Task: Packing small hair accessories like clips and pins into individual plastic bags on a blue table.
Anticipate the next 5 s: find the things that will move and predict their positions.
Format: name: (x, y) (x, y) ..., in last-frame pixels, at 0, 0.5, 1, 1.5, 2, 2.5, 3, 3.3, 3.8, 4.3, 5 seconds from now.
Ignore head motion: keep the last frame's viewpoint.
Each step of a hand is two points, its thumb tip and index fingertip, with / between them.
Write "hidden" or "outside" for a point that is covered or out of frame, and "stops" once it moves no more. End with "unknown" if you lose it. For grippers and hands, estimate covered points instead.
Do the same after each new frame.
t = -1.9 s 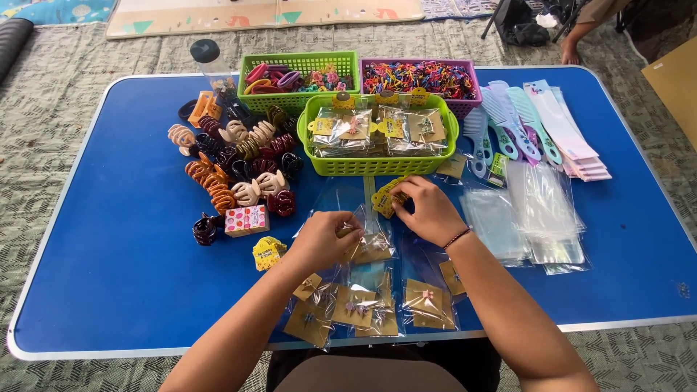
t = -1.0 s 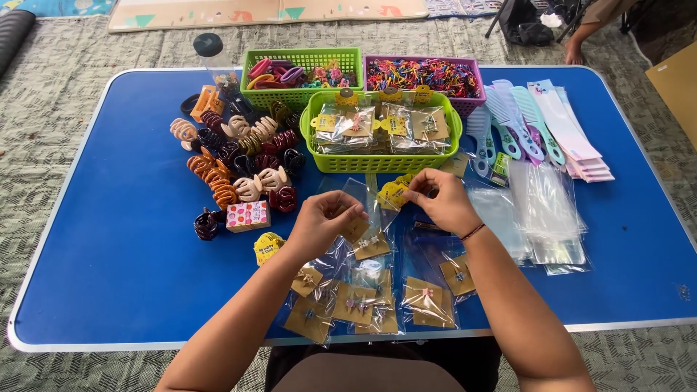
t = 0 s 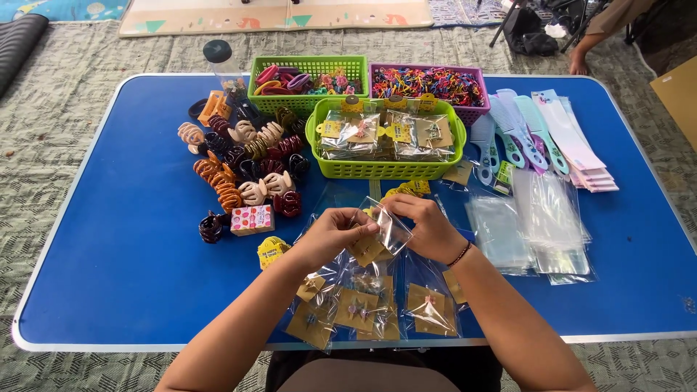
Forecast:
clear bag with brown accessory card: (372, 238) (370, 234) (367, 229) (355, 219) (365, 231) stops
yellow header tag: (386, 216) (384, 212) (382, 207) (406, 182) (392, 199) (405, 202) (406, 207) (397, 207) (393, 204) stops
left hand: (380, 231)/(380, 236) (376, 223)/(379, 228) (371, 216)/(374, 220) (366, 205)/(366, 207) (378, 220)/(377, 221) (380, 222)/(380, 222) (384, 230)/(384, 228) (383, 228)/(383, 226) stops
right hand: (379, 222)/(376, 212) (384, 226)/(378, 196) (391, 221)/(382, 189) (407, 200)/(410, 171) (397, 207)/(384, 179) (390, 216)/(390, 187) (390, 212)/(388, 193) (383, 215)/(378, 191) stops

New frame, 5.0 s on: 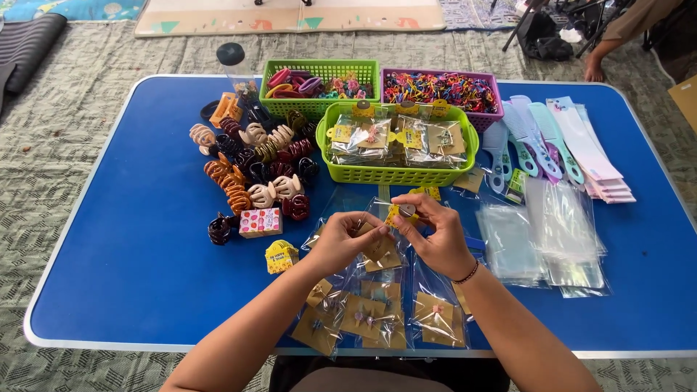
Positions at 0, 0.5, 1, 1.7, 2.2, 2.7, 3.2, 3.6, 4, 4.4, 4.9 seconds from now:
yellow header tag: (402, 215) (404, 211) (414, 204) (400, 213) (399, 213) (400, 214) (400, 217) (399, 217) (391, 205) stops
left hand: (389, 234)/(389, 229) (384, 232)/(384, 232) (359, 200)/(386, 224) (390, 238)/(389, 231) (397, 235)/(396, 231) (395, 239)/(394, 231) (387, 233)/(388, 229) (391, 232)/(389, 228) (385, 216)/(383, 213) stops
right hand: (395, 219)/(391, 201) (397, 216)/(395, 197) (413, 203)/(413, 190) (393, 218)/(392, 200) (393, 219)/(393, 199) (392, 220)/(393, 198) (396, 215)/(394, 202) (395, 217)/(394, 204) (408, 211)/(406, 200) stops

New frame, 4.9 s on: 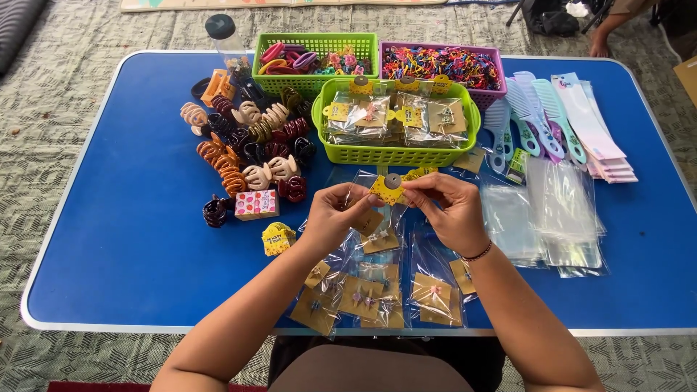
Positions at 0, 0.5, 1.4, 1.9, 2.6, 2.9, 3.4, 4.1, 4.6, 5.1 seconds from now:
clear bag with brown accessory card: (370, 215) (365, 206) (370, 228) (372, 230) (372, 223) (368, 217) (374, 221) stops
yellow header tag: (389, 188) (382, 181) (398, 224) (398, 227) (399, 217) (392, 195) (399, 203) stops
blue stapler: hidden (438, 222) (407, 220) (406, 224) (417, 216) (438, 225) hidden hidden hidden hidden
left hand: (383, 197)/(381, 194) (376, 191)/(376, 186) (382, 227)/(387, 222) (382, 231)/(390, 227) (380, 219)/(383, 217) (374, 205)/(376, 203) (388, 219)/(391, 216) (383, 215)/(387, 212) stops
right hand: (407, 190)/(401, 185) (438, 244)/(440, 211) (389, 235)/(399, 213) (391, 235)/(395, 216) (389, 240)/(405, 204) (419, 250)/(435, 223) (390, 209)/(395, 217) (396, 205)/(395, 215) (396, 204)/(396, 213) (393, 211)/(395, 212)

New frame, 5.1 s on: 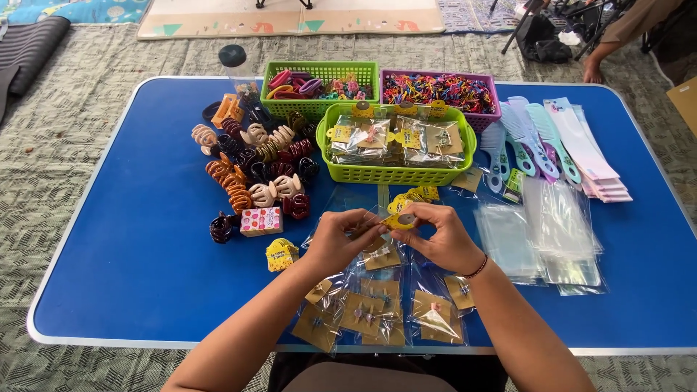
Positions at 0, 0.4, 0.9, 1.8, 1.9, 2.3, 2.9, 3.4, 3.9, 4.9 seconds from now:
clear bag with brown accessory card: (377, 236) (427, 189) (420, 135) stops
yellow header tag: (400, 220) (465, 181) (450, 126) (450, 142) stops
clear bag with brown accessory card: (381, 256) (381, 256) (381, 256) (381, 256) (381, 256) (372, 239) (379, 227) (373, 233) (321, 233) (321, 233)
clear bag with brown accessory card: hidden hidden hidden hidden hidden hidden (390, 228) (391, 233) (380, 237) (379, 251)
left hand: (383, 230)/(387, 224) (386, 237)/(387, 215) (376, 249)/(375, 230) (379, 246)/(376, 229) (377, 246)/(375, 228) (368, 239)/(363, 218) (369, 216)/(377, 207) (373, 218)/(368, 195) (386, 235)/(384, 182) (395, 227)/(404, 240)
right hand: (392, 228)/(394, 230) (452, 191)/(452, 188) (439, 132)/(438, 130) (402, 167)/(404, 139) (398, 178)/(401, 137) (418, 173)/(426, 131) (397, 215)/(397, 200) (396, 213)/(392, 201) (392, 241)/(371, 214) (395, 224)/(392, 224)

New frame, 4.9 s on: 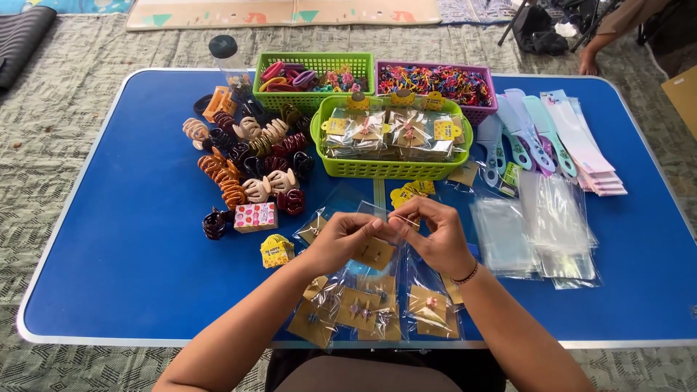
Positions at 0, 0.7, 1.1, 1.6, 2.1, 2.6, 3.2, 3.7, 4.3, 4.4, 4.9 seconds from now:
clear bag with brown accessory card: (376, 246) (381, 253) (366, 226) (355, 216) (366, 232) (365, 230) (369, 245) stops
yellow header tag: hidden hidden (408, 218) (408, 211) (407, 209) (410, 203) (404, 218) (401, 215) (403, 216) (405, 217) (397, 217)
left hand: (391, 221)/(400, 235) (397, 243)/(405, 246) (381, 214)/(387, 217) (365, 200)/(371, 198) (371, 216)/(375, 222) (370, 213)/(376, 218) (389, 235)/(391, 238) (390, 233)/(392, 233) (391, 233)/(394, 233) (391, 231)/(393, 232) (387, 227)/(387, 230)
right hand: (391, 219)/(389, 218) (391, 221)/(388, 220) (417, 195)/(411, 189) (403, 221)/(407, 204) (399, 228)/(398, 195) (408, 218)/(408, 186) (412, 224)/(387, 196) (398, 220)/(380, 194) (391, 217)/(384, 194) (391, 213)/(383, 195) (383, 227)/(378, 199)

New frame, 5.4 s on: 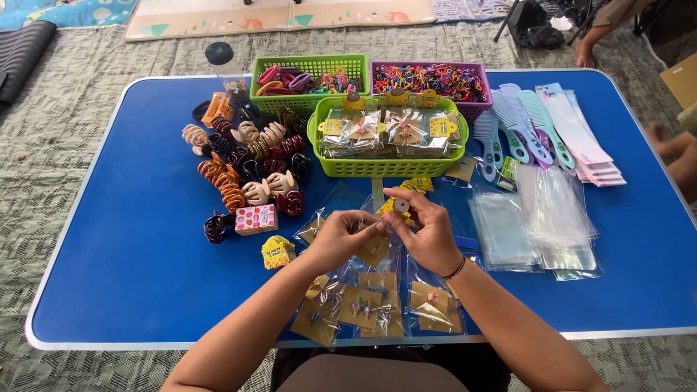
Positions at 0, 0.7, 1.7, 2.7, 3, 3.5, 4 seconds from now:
blue stapler: (465, 244) (465, 244) (465, 244) (429, 231) (422, 213) (397, 230) (397, 232)
clear bag with brown accessory card: (374, 242) (373, 238) (371, 236) (353, 217) (359, 221) (368, 235) (369, 236)
yellow header tag: (396, 209) (395, 208) (393, 209) (374, 197) (387, 214) (388, 233) (389, 233)
left hand: (387, 226)/(389, 228) (386, 226)/(388, 224) (384, 216)/(385, 216) (360, 206)/(365, 201) (367, 218)/(373, 211) (378, 230)/(383, 236) (378, 232)/(383, 235)
right hand: (389, 217)/(385, 192) (387, 216)/(383, 192) (385, 219)/(383, 192) (430, 248)/(423, 222) (407, 227)/(412, 197) (386, 243)/(392, 225) (388, 243)/(392, 228)

